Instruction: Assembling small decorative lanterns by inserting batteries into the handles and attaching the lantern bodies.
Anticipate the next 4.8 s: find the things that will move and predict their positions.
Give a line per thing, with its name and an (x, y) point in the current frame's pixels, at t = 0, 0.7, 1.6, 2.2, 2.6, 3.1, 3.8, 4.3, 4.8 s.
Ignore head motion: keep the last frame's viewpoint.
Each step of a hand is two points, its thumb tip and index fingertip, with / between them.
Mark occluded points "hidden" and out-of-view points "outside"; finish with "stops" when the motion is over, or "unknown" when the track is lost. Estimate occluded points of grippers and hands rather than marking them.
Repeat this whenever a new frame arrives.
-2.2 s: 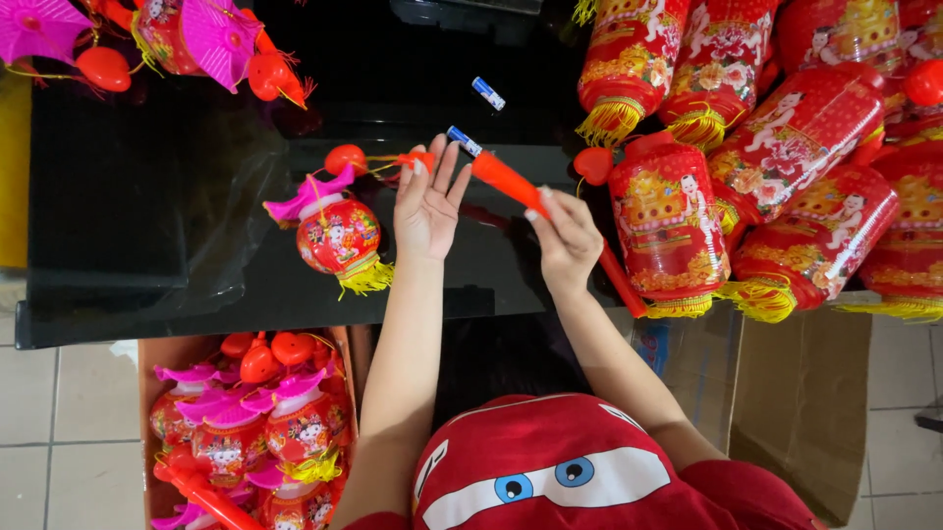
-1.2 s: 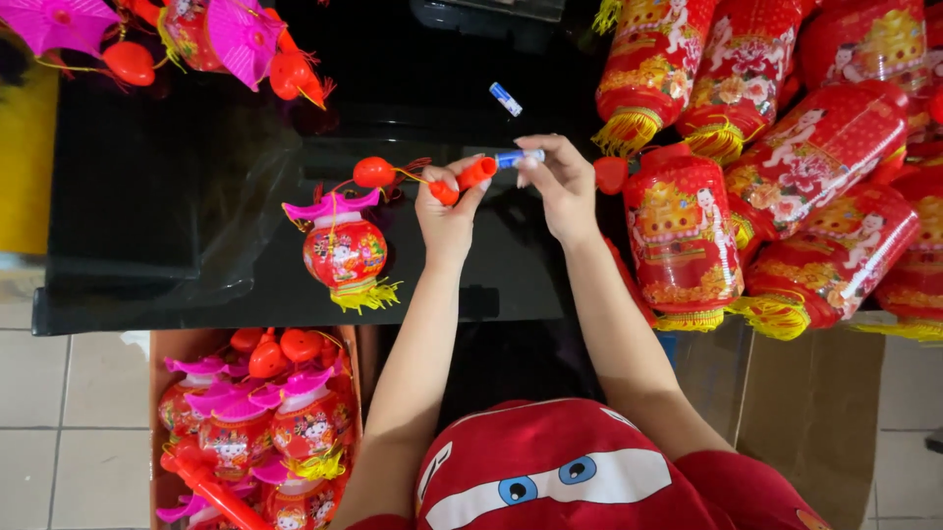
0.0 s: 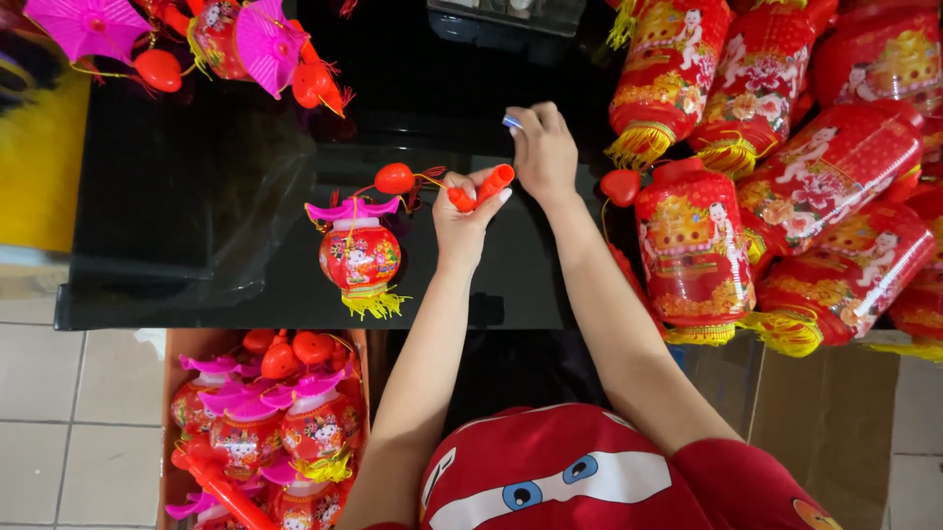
small red lantern with pink roof, heart and cap: (359, 253) (358, 252) (359, 254) (359, 253) (369, 243) stops
red plastic handle tube: (492, 184) (499, 186) (505, 186) (520, 186) (506, 185) (501, 175) (511, 184) stops
blue and white battery: (514, 125) (535, 161) (521, 168) (510, 156) (478, 164) hidden hidden hidden hidden
left hand: (505, 191)/(471, 196) (519, 193)/(482, 202) (522, 197)/(488, 201) (446, 147)/(466, 139) (467, 142)/(470, 139) (481, 148)/(473, 143) (480, 154)/(480, 136) (482, 155)/(482, 136) (487, 158)/(485, 138)
right hand: (520, 122)/(511, 102) (545, 165)/(550, 128) (514, 193)/(523, 142) (525, 176)/(514, 151) (498, 190)/(498, 163) (507, 186)/(505, 166) (502, 190)/(512, 173) stops

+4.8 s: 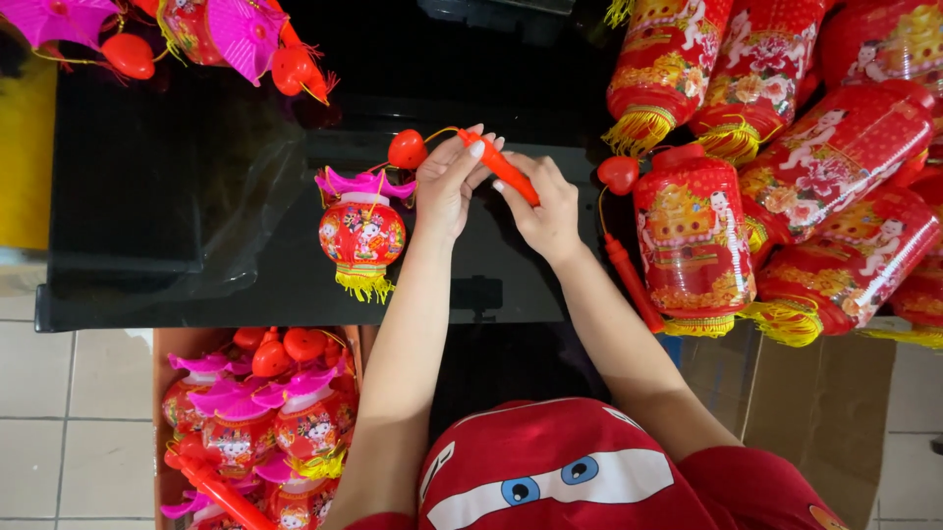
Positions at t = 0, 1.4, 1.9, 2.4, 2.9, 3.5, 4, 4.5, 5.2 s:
small red lantern with pink roof, heart and cap: (362, 231) (364, 228) (365, 228) (364, 227) (379, 213) (473, 144) (437, 101) (472, 136) (463, 156)
red plastic handle tube: (508, 174) (502, 189) (504, 183) (508, 188) (519, 189) (536, 179) (526, 116) (541, 150) (545, 163)
left hand: (481, 147)/(479, 126) (481, 149)/(480, 129) (477, 150)/(478, 129) (481, 160)/(481, 135) (510, 178)/(516, 155) (497, 193)/(447, 96) (451, 121)/(411, 77) (474, 187)/(477, 119) (468, 221)/(481, 133)
right hand: (499, 182)/(507, 159) (504, 179)/(497, 165) (513, 168)/(491, 159) (514, 171)/(498, 190) (528, 171)/(503, 174) (545, 169)/(516, 166) (536, 112)/(504, 111) (556, 140)/(521, 133) (561, 173)/(526, 157)

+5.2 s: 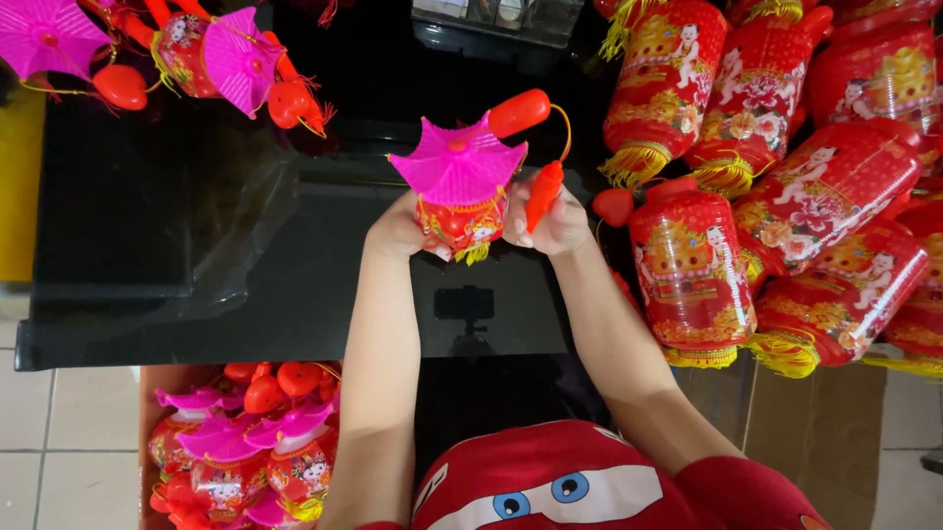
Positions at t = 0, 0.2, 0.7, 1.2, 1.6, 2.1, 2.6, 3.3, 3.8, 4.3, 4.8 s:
small red lantern with pink roof, heart and cap: (461, 194) (461, 192) (453, 172) (452, 172) (437, 175) (469, 185) (488, 170) (489, 145) (513, 135) (490, 154) (445, 136)
red plastic handle tube: (542, 197) (536, 189) (525, 188) (516, 195) (514, 206) (524, 197) (526, 208) (527, 181) (538, 181) (529, 188) (526, 171)
left hand: (466, 258)/(479, 172) (466, 257)/(479, 170) (467, 253)/(481, 161) (466, 251)/(482, 155) (466, 251)/(481, 150) (465, 256)/(482, 151) (421, 222)/(446, 112) (459, 208)/(450, 165) (492, 204)/(493, 191) (481, 237)/(457, 140) (471, 192)/(436, 129)
right hand: (557, 207)/(523, 192) (551, 194)/(515, 185) (515, 212)/(506, 200) (480, 227)/(485, 218) (495, 232)/(489, 222) (511, 228)/(483, 201) (512, 217)/(490, 185) (497, 194)/(494, 176) (520, 178)/(510, 162) (495, 209)/(498, 174) (549, 148)/(505, 132)

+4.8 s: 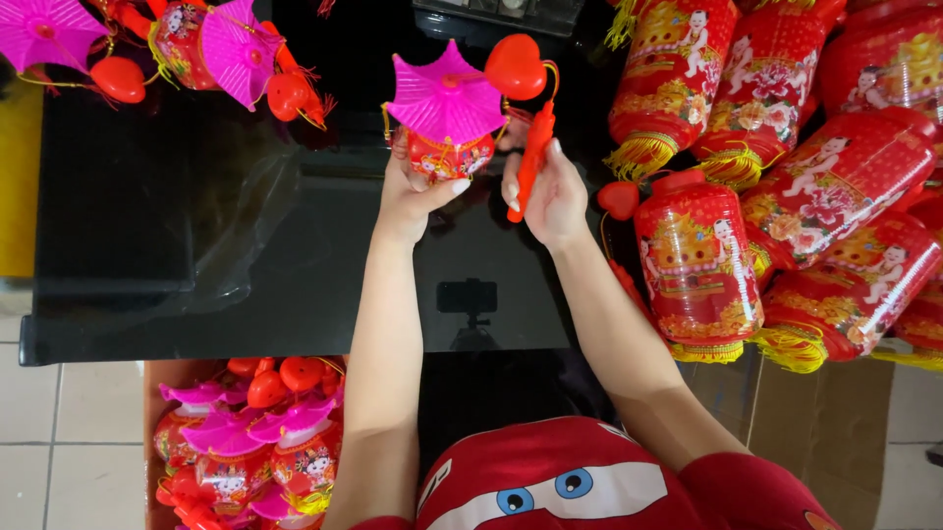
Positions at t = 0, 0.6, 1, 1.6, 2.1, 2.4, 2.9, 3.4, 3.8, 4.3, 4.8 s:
small red lantern with pink roof, heart and cap: (448, 130) (439, 132) (443, 136) (440, 141) (460, 173) (474, 257) (494, 276) (493, 274) (493, 274) (503, 278) (507, 277)
red plastic handle tube: (530, 165) (523, 167) (522, 168) (518, 177) (538, 202) (551, 270) (575, 303) (573, 321) (594, 309) (584, 332) (583, 332)
left hand: (475, 186)/(439, 122) (462, 188)/(432, 128) (464, 192)/(433, 129) (465, 198)/(443, 134) (466, 220)/(465, 161) (486, 307)/(488, 244) (518, 337)/(501, 254) (516, 330)/(489, 257) (506, 324)/(496, 260) (521, 333)/(502, 268) (535, 334)/(503, 265)
right hand: (554, 142)/(510, 126) (528, 164)/(506, 132) (534, 153)/(502, 137) (525, 171)/(499, 154) (552, 187)/(514, 170) (569, 259)/(528, 250) (533, 339)/(545, 319) (543, 354)/(550, 349) (548, 355)/(559, 320) (541, 365)/(546, 354) (543, 357)/(554, 359)

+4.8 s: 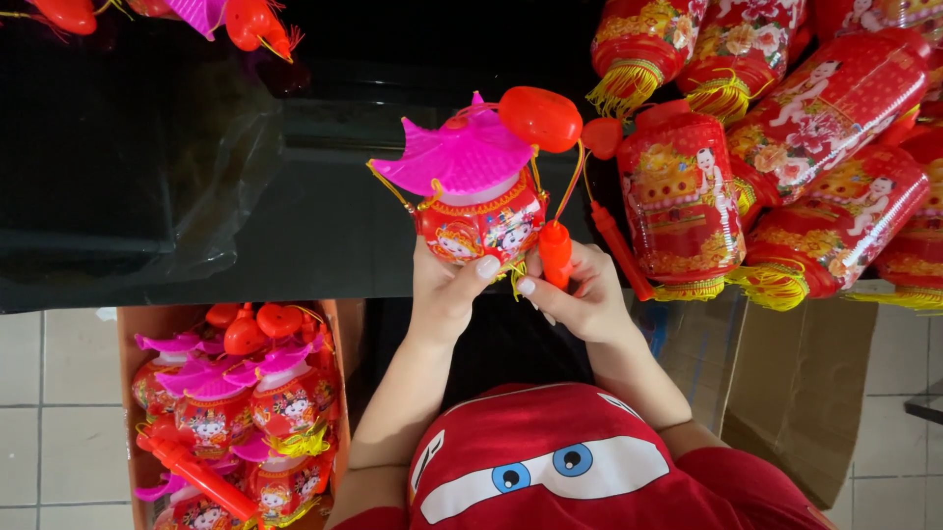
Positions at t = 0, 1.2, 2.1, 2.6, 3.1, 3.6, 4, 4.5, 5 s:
small red lantern with pink roof, heart and cap: (476, 200) (443, 219) (493, 317) (458, 222) (421, 212) (402, 192) stops
red plastic handle tube: (556, 258) (562, 261) (588, 277) (532, 232) (511, 230) (517, 249) (511, 252) (504, 244) (516, 241)
left hand: (505, 257)/(472, 188) (466, 287)/(447, 209) (456, 318)/(430, 233) (458, 257)/(436, 213) (423, 229)/(383, 209) (489, 238)/(481, 197) (487, 229)/(485, 202) (464, 232)/(465, 206) (454, 229)/(457, 203)
right hand: (515, 284)/(526, 287) (573, 268)/(529, 251) (580, 304)/(594, 276) (549, 221)/(517, 202) (519, 218)/(488, 209) (531, 238)/(498, 244) (531, 257)/(513, 276) (547, 250)/(543, 289) (547, 260)/(546, 256)

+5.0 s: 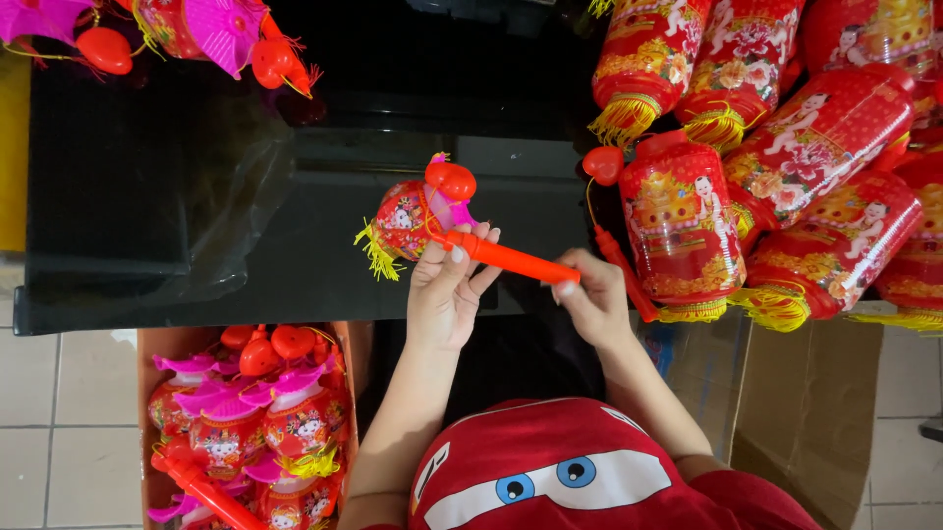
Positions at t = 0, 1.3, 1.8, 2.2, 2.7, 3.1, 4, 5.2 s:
red plastic handle tube: (523, 264) (524, 261) (530, 268) (534, 268) (558, 269) (507, 267) (512, 296) (528, 188)
blue and white battery: hidden hidden hidden hidden (469, 287) (485, 292) (474, 278) (509, 198)
left hand: (463, 252)/(466, 227) (454, 241)/(461, 223) (453, 243)/(462, 224) (452, 241)/(459, 225) (432, 233)/(471, 224) (477, 238)/(501, 244) (457, 229)/(489, 232) (440, 244)/(464, 229)
right hand: (553, 281)/(552, 277) (539, 278)/(538, 255) (547, 292)/(544, 250) (545, 284)/(550, 261) (578, 271)/(585, 243) (483, 278)/(484, 260) (490, 292)/(483, 266) (500, 199)/(526, 150)

